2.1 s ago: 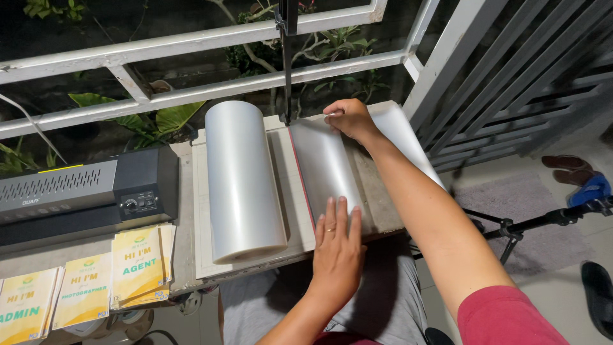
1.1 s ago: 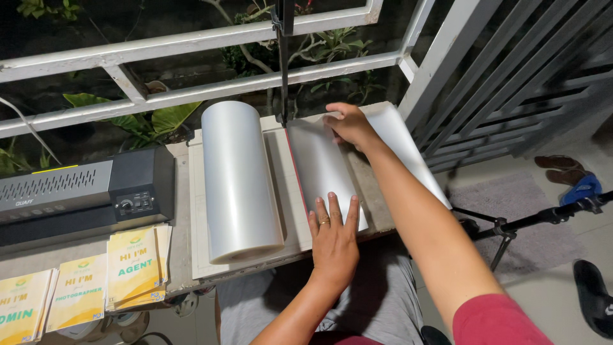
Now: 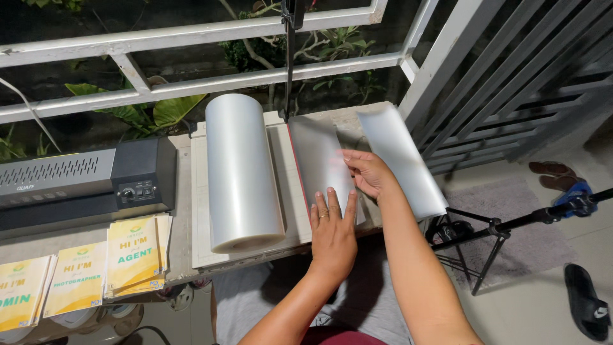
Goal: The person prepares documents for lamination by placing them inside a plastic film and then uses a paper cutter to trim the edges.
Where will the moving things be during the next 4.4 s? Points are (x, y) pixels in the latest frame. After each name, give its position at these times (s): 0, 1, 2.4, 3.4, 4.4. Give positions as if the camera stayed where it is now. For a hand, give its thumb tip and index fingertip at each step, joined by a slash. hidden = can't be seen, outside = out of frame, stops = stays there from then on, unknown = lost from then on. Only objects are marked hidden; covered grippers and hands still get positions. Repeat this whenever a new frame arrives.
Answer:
left hand: (341, 228)/(352, 193) (342, 229)/(354, 194) (338, 235)/(338, 225) (252, 244)/(194, 222) (242, 233)/(207, 209)

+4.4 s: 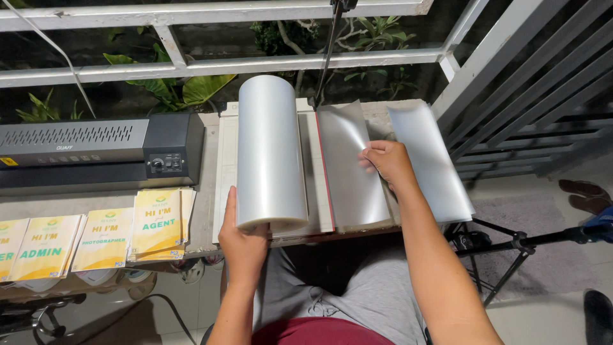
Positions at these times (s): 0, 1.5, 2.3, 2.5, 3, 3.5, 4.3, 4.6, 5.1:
left hand: (261, 215)/(228, 187) (264, 213)/(232, 188) (266, 214)/(231, 190) (261, 214)/(234, 190) (269, 214)/(233, 187) (271, 235)/(230, 200) (358, 223)/(335, 203) stops

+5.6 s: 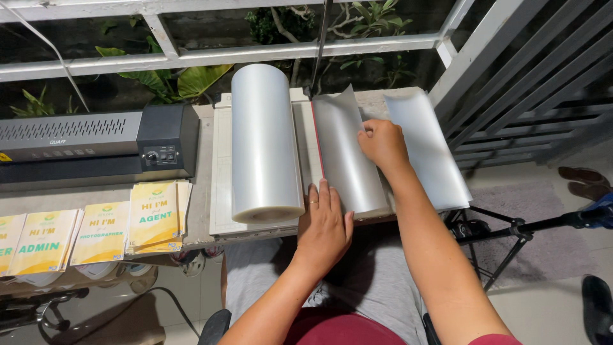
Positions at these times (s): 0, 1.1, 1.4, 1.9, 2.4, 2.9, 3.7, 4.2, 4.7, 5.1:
folded sheet of laminating film: (347, 152) (348, 155) (348, 155) (365, 151) (358, 153) (356, 153) (351, 153) stops
left hand: (355, 214)/(335, 191) (358, 222)/(341, 181) (356, 223)/(337, 182) (355, 220)/(336, 180) (359, 214)/(338, 179) (357, 211)/(343, 186) (338, 202)/(334, 189) (335, 205)/(331, 194) (351, 214)/(337, 192) (347, 219)/(334, 198)
right hand: (362, 136)/(364, 128) (369, 148)/(371, 140) (367, 152)/(372, 142) (417, 128)/(415, 122) (383, 149)/(387, 140) (361, 162)/(364, 145) (372, 151)/(372, 129) (352, 169)/(365, 124) (359, 181)/(359, 168) (383, 159)/(377, 149)

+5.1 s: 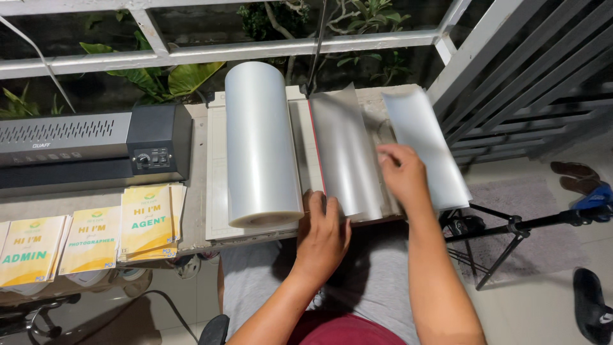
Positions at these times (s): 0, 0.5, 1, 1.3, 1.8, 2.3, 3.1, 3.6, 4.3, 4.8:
roll of laminating film: (262, 143) (262, 143) (262, 143) (262, 143) (262, 143) (262, 143) (262, 143) (262, 143) (262, 143) (224, 149)
folded sheet of laminating film: (346, 153) (349, 156) (346, 157) (347, 159) (347, 157) (345, 164) (350, 134) (354, 147) (361, 145) (361, 145)
black paper cutter blade arm: (322, 17) (322, 17) (322, 17) outside outside (341, 97) (343, 152) (346, 148) stops
left hand: (347, 223)/(333, 201) (341, 228)/(332, 208) (348, 217)/(331, 196) (330, 219)/(328, 200) (327, 217)/(323, 190) (330, 219)/(323, 191) (330, 219)/(327, 192) (334, 213)/(330, 198) (322, 231)/(329, 194) (288, 209)/(262, 177)
right hand: (382, 160)/(377, 150) (361, 79)/(355, 65) outside outside outside (366, 152)/(370, 94) (387, 242)/(368, 209) (437, 201)/(411, 174) (298, 161)/(295, 148) (295, 157)/(297, 143)

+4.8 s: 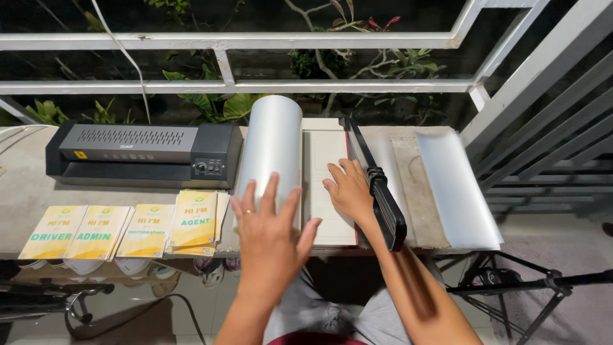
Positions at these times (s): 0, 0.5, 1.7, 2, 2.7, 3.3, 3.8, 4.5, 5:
roll of laminating film: (270, 163) (261, 161) (247, 166) stops
left hand: (317, 222)/(299, 190) (278, 214)/(256, 184) (310, 170)/(301, 157) (318, 163)/(301, 155) (330, 146)/(313, 137) (331, 147)/(321, 133) (337, 148)/(333, 135) (345, 152)/(338, 145) (344, 155)/(337, 145)
right hand: (326, 181)/(329, 169) (324, 182)/(329, 166) (328, 181)/(330, 166) (331, 192)/(328, 174) (330, 192)/(330, 180) (331, 198)/(329, 184) (330, 200)/(331, 189) (329, 260)/(329, 234) (344, 247)/(338, 235)

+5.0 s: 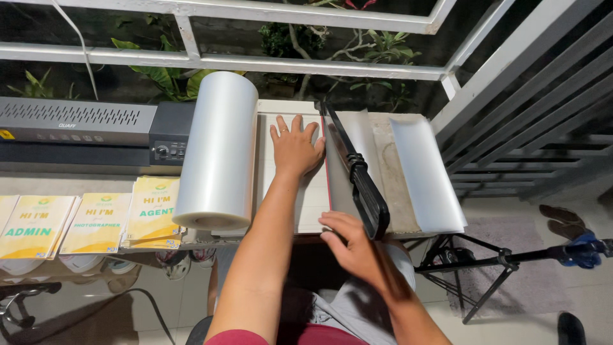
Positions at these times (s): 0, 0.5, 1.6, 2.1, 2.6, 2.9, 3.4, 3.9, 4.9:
black paper cutter blade arm: (356, 162) (356, 162) (346, 196) (344, 197) stops
left hand: (322, 139)/(314, 129) (321, 139)/(313, 129) (315, 137)/(315, 121) (319, 136)/(315, 120) (321, 136)/(316, 119) (321, 136)/(315, 119) (320, 138)/(318, 137) (323, 154)/(321, 134) (312, 159)/(319, 156)
right hand: (323, 234)/(318, 221) (433, 243)/(410, 186) (360, 267)/(345, 253) (354, 259)/(332, 242) (321, 264)/(313, 235) (322, 266)/(311, 239) (321, 261)/(315, 238) (321, 262)/(314, 240) (319, 260)/(316, 243)

